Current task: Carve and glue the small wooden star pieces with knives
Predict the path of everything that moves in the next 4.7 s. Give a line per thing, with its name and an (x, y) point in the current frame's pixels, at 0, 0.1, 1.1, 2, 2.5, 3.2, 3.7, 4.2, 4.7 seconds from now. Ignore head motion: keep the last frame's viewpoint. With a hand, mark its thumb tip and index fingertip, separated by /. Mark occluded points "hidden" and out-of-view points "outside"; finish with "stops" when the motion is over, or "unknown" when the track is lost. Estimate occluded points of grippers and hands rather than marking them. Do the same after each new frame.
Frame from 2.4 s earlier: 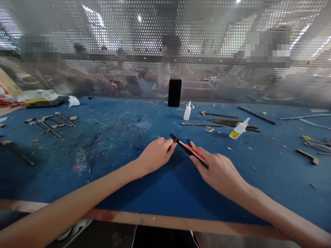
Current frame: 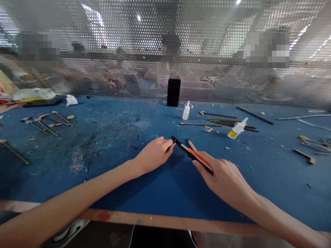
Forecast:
right hand: (196, 162)/(191, 151) (196, 161)/(191, 150) (196, 162)/(191, 148) (197, 164)/(192, 153) (199, 165)/(195, 158) (197, 163)/(192, 152) stops

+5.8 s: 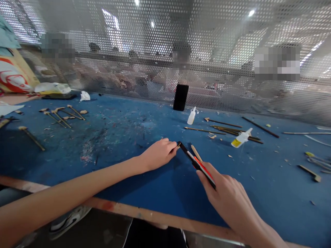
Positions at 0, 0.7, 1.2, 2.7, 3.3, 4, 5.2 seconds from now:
orange and black utility knife: (199, 164) (189, 154) (192, 157) (200, 171) (208, 141) (203, 138) (215, 148)
small wooden star: (178, 147) (177, 147) (177, 148) (178, 148) (179, 145) (181, 144) (185, 156)
left hand: (178, 148)/(172, 154) (177, 149)/(172, 154) (177, 148)/(172, 153) (177, 148)/(171, 153) (178, 149)/(176, 148) (179, 145)/(179, 150) (208, 130)/(210, 135)
right hand: (199, 171)/(197, 163) (194, 163)/(192, 150) (196, 166)/(193, 153) (198, 183)/(197, 174) (213, 146)/(211, 137) (208, 141)/(203, 149) (208, 149)/(204, 134)

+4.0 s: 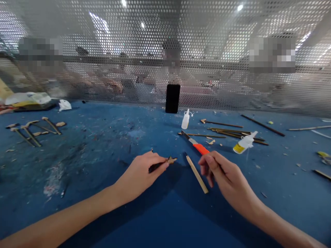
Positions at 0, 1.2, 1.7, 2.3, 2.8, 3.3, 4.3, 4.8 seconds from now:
orange and black utility knife: (200, 147) (216, 159) (202, 150) stops
wooden-handled carving knife: (197, 174) (197, 174) (197, 174) (197, 174) (195, 160) (222, 153) (222, 177) (221, 176)
small wooden star: (172, 161) (178, 177) (178, 177) (178, 177) (174, 173) (179, 170) (180, 178) (180, 178)
left hand: (168, 162)/(170, 168) (204, 145)/(207, 151) unknown
right hand: (206, 156)/(200, 166) (206, 167)/(200, 147) unknown

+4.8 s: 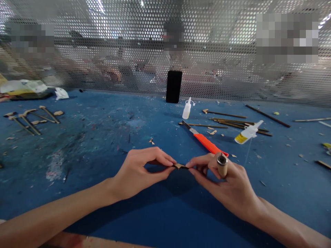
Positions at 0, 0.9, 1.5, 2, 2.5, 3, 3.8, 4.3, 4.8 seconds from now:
wooden-handled carving knife: (222, 165) (217, 151) (215, 154) (207, 139) (207, 143) (213, 147) (212, 152) stops
small wooden star: (180, 166) (179, 159) (180, 161) (169, 145) (170, 151) (172, 151) (171, 150) (170, 145) (169, 151)
left hand: (173, 169)/(172, 168) (174, 161)/(172, 158) (174, 162)/(173, 159) (166, 147)/(168, 142) (164, 152)/(169, 152) (167, 153)/(170, 150) (167, 147)/(167, 146) (167, 146)/(168, 143) (163, 163)/(169, 162)
right hand: (192, 168)/(191, 167) (191, 162)/(191, 158) (190, 165)/(187, 162) (209, 145)/(203, 153) (207, 148)/(202, 140) (208, 146)/(206, 146) (205, 150)/(202, 146) (206, 148)/(198, 148) (204, 149)/(197, 148)

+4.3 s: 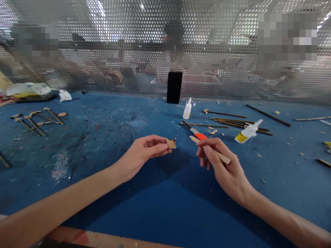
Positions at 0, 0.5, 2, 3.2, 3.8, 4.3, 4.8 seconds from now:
wooden-handled carving knife: (210, 149) (211, 150) (205, 165) (203, 166) (202, 166) (196, 173) (194, 167)
small wooden star: (171, 144) (170, 150) (174, 155) stops
left hand: (168, 145)/(169, 143) (165, 161)/(171, 160) (178, 172)/(180, 165) (178, 173)/(180, 164) (177, 172)/(179, 165) (176, 175)/(178, 165) (175, 173)/(177, 167)
right hand: (206, 147)/(198, 147) (205, 148)/(198, 146) (192, 160)/(193, 163) (191, 161)/(192, 163) (189, 161)/(191, 163) (184, 167)/(189, 175) (185, 160)/(186, 162)

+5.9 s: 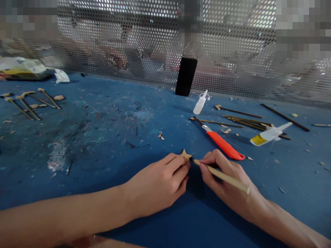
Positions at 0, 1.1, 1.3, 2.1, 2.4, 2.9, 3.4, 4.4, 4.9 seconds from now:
wooden-handled carving knife: (220, 175) (217, 183) (218, 180) (231, 167) (229, 169) (228, 168) (219, 164) (223, 164) (222, 163)
left hand: (191, 177)/(193, 167) (188, 178)/(192, 170) (188, 178)/(192, 170) (186, 170)/(188, 169) (182, 166)/(181, 159) (186, 174)/(187, 172) (191, 183)/(196, 171) (189, 177)/(194, 168) (189, 179)/(196, 168)
right hand: (201, 165)/(204, 169) (201, 172)/(204, 179) (201, 170)/(205, 178) (209, 159)/(210, 164) (207, 160)/(209, 164) (209, 159)/(206, 161) (199, 159)/(200, 158) (200, 158)/(204, 163) (202, 161)/(205, 165)

